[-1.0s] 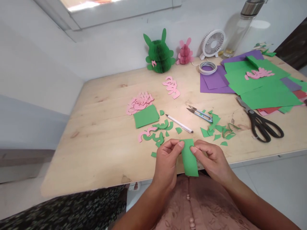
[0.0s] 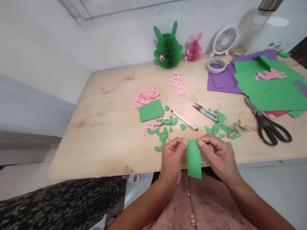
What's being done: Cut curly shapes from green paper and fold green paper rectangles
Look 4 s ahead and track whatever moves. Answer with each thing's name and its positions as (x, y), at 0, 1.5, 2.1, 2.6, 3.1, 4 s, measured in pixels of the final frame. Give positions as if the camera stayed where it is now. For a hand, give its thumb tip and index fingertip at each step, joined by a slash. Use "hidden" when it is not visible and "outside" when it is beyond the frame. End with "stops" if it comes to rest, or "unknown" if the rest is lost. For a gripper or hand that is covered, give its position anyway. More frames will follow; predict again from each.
narrow green paper strip: (194, 159) (194, 161) (196, 160) (205, 146) (191, 149) (190, 150)
left hand: (188, 141)/(189, 147) (197, 147)/(197, 151) (195, 149)/(197, 154) (189, 163)/(191, 168) (187, 146)/(193, 153) (191, 146)/(191, 150)
right hand: (199, 141)/(199, 150) (195, 141)/(196, 145) (196, 141)/(198, 144) (211, 126)/(213, 128) (195, 166)/(192, 171) (192, 142)/(193, 145)

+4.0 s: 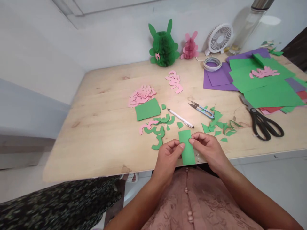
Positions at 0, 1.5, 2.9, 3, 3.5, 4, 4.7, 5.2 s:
narrow green paper strip: (187, 148) (187, 144) (178, 143) stops
green paper rectangle: (148, 109) (148, 109) (145, 107) (144, 107) (179, 134) (201, 128) (210, 128) (216, 131)
bunch of green curly paper shapes: (160, 128) (160, 128) (160, 128) (160, 128) (160, 128) (163, 122) (161, 113) (168, 115)
pink curly paper shape: (148, 125) (148, 125) (148, 125) (148, 125) (148, 125) (148, 125) (139, 121) (147, 119)
left hand: (187, 143)/(188, 147) (147, 118)/(151, 116) (139, 113)/(141, 114) (139, 113)/(141, 114) (177, 146)/(181, 146) (165, 145)/(168, 131) (165, 127)/(168, 128) (168, 122)/(168, 126)
right hand: (188, 140)/(190, 142) (190, 135)/(191, 139) (178, 130)/(177, 131) (178, 128)/(176, 128) (185, 136)/(186, 120) (208, 130)/(209, 119) (216, 128)/(216, 119) (222, 132)/(221, 123)

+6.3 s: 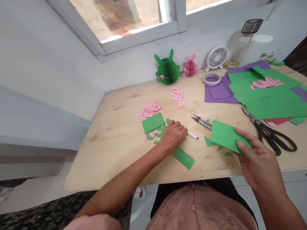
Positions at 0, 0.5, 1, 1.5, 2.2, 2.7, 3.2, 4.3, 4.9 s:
green paper rectangle: (228, 137) (234, 134) (224, 136) (224, 137) (225, 137) (231, 138) (243, 139) (235, 137) (202, 142)
white pen: (191, 135) (191, 135) (191, 135) (191, 135) (191, 135) (191, 135) (196, 138) (199, 112) (197, 112)
small rounded green paper scrap: (168, 121) hidden hidden hidden (166, 116) (169, 114) hidden hidden hidden
left hand: (186, 131)/(185, 136) (169, 121)/(171, 121) (165, 121)/(166, 124) (163, 120)/(166, 122) (162, 118)/(166, 117) (166, 117)/(168, 118) (197, 133)/(201, 133) (207, 124)/(208, 120) (192, 173)/(194, 156)
right hand: (235, 139)/(236, 130) (241, 137)/(242, 127) (230, 138)/(231, 128) (231, 138)/(231, 129) (231, 140)/(232, 130) (239, 141)/(240, 130) (250, 142)/(252, 133) (241, 139)/(244, 130) (206, 142)/(206, 133)

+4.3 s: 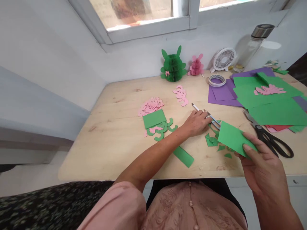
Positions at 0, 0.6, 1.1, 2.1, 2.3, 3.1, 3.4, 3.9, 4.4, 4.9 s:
narrow green paper strip: (183, 155) (181, 155) (176, 148) (175, 146) (176, 146) (172, 144) (168, 141) hidden hidden hidden
green paper rectangle: (236, 140) (203, 142) (212, 130) (196, 141) (197, 142) (194, 144) (185, 150) (178, 149) (179, 146) (179, 144)
left hand: (207, 125)/(209, 122) (190, 172)/(193, 155) (189, 154)/(185, 139) (170, 153)/(173, 145) (173, 149)/(176, 144) (167, 150)/(170, 138) (171, 156)/(177, 154) (166, 155)/(172, 155) (167, 152)/(169, 147) (178, 165)/(181, 153)
right hand: (242, 142)/(244, 134) (208, 143)/(207, 134) (215, 131)/(218, 125) (202, 142)/(201, 135) (204, 142)/(202, 135) (200, 145)/(198, 138) (191, 151)/(187, 144) (187, 161)/(183, 152) (188, 152)/(188, 154) (186, 150)/(191, 154)

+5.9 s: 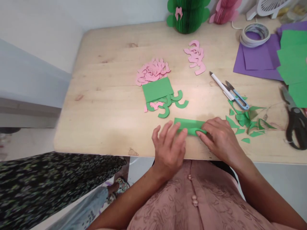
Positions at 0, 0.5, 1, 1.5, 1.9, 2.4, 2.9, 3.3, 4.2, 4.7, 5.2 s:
left hand: (182, 143)/(187, 131) (178, 135)/(175, 120) (179, 131)/(178, 117) (177, 131)/(178, 121) (177, 133)/(177, 126) (176, 133)/(179, 129) (175, 135)/(181, 136) (175, 135)/(181, 135) stops
right hand: (198, 132)/(203, 137) (199, 133)/(203, 137) (197, 147)/(187, 139) (203, 132)/(203, 116) (203, 133)/(200, 120) (202, 133)/(200, 126) (202, 134)/(202, 133) (202, 135)/(201, 137) stops

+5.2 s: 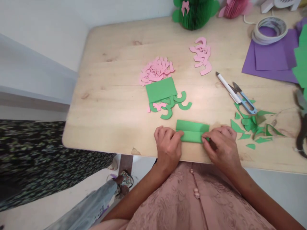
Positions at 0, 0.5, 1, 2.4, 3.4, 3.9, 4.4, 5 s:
left hand: (178, 136)/(184, 135) (178, 136)/(184, 135) (178, 136)/(183, 135) (182, 139)/(185, 135) (189, 151)/(190, 136) stops
right hand: (204, 137)/(203, 140) (204, 137)/(203, 140) (203, 137)/(203, 139) (203, 137)/(203, 139) (204, 137)/(202, 139) (193, 156)/(188, 144) (207, 156)/(204, 143) (209, 144)/(212, 143)

